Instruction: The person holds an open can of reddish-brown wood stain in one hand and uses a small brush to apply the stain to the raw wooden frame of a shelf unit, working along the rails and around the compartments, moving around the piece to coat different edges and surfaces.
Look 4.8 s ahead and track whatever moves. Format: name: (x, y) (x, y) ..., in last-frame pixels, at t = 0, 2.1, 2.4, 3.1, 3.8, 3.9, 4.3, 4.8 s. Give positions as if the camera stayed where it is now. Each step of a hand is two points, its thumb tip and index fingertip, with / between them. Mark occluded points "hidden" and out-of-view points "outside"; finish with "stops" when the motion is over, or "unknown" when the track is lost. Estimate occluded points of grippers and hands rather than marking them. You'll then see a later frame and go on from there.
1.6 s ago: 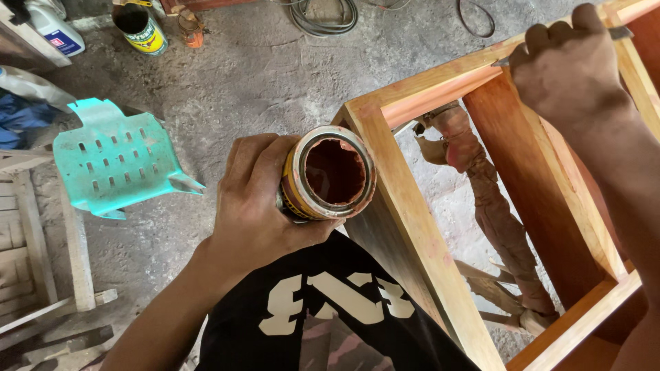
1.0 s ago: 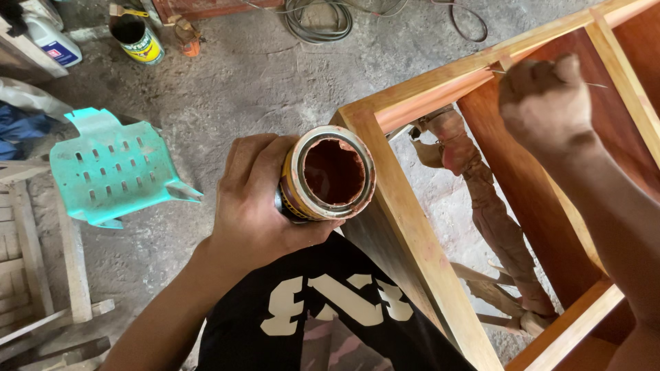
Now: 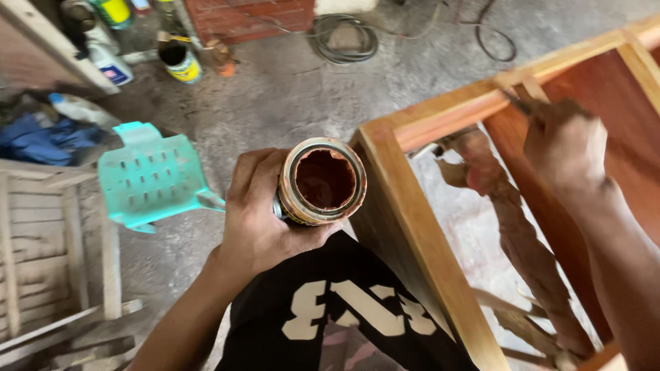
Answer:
open yellow can of wood stain: (320, 183) (403, 17) outside outside outside outside outside outside
small putty knife with dark handle: (528, 108) hidden (445, 204) (429, 137) (499, 65) (538, 53) (622, 79) (640, 99)
left hand: (335, 215)/(300, 157) (382, 39)/outside (413, 0)/outside outside outside outside outside outside

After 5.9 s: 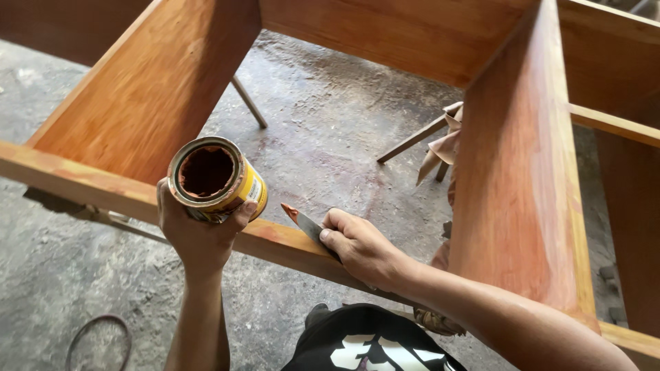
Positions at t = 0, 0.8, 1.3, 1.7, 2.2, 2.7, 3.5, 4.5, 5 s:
open yellow can of wood stain: (217, 182) (223, 171) (217, 172) (225, 178) (205, 171) (173, 192) (161, 182) (150, 231) (131, 256)
small putty knife with dark handle: (315, 233) (357, 234) (384, 240) (398, 234) (334, 236) (303, 231) (298, 218) (274, 248) (292, 245)
left hand: (254, 200)/(201, 176) (254, 194)/(209, 169) (245, 198)/(202, 177) (252, 200)/(211, 164) (235, 193)/(179, 163) (198, 213)/(146, 200) (180, 201)/(132, 185) (189, 247)/(100, 231) (174, 269)/(85, 257)
right hand: (323, 232)/(327, 240) (365, 235)/(362, 243) (392, 241)/(388, 249) (406, 237)/(396, 245) (332, 225)/(330, 240) (304, 223)/(298, 237) (300, 212)/(293, 224) (278, 251)/(259, 248) (297, 247)/(278, 244)

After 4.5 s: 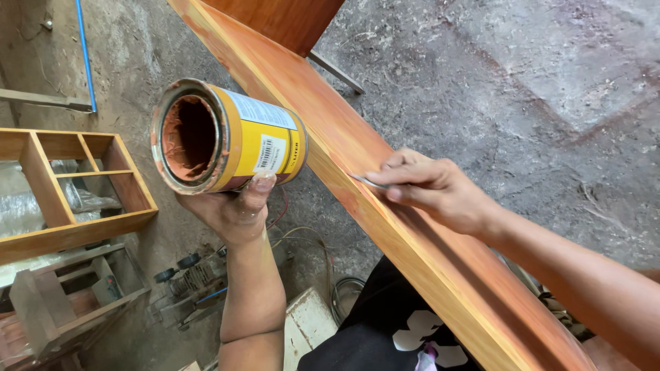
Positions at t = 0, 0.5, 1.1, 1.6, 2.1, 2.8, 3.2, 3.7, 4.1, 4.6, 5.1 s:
open yellow can of wood stain: (231, 138) (212, 161) (247, 178) (274, 171) (284, 180) (272, 233) outside outside outside outside outside
small putty knife with dark handle: (387, 189) (411, 198) (540, 155) (319, 201) (409, 296) outside (351, 183) outside outside outside outside
left hand: (263, 177)/(189, 119) (244, 194)/(179, 144) (282, 206)/(234, 160) (289, 199)/(251, 133) (292, 214)/(272, 158) (261, 245)/(283, 204) (245, 37)/outside (279, 13)/outside outside outside outside
right hand: (389, 196)/(368, 179) (417, 203)/(393, 186) (542, 172)/(527, 151) (333, 220)/(287, 184) (411, 325)/(411, 295) outside (356, 242)/(345, 186) outside outside outside outside

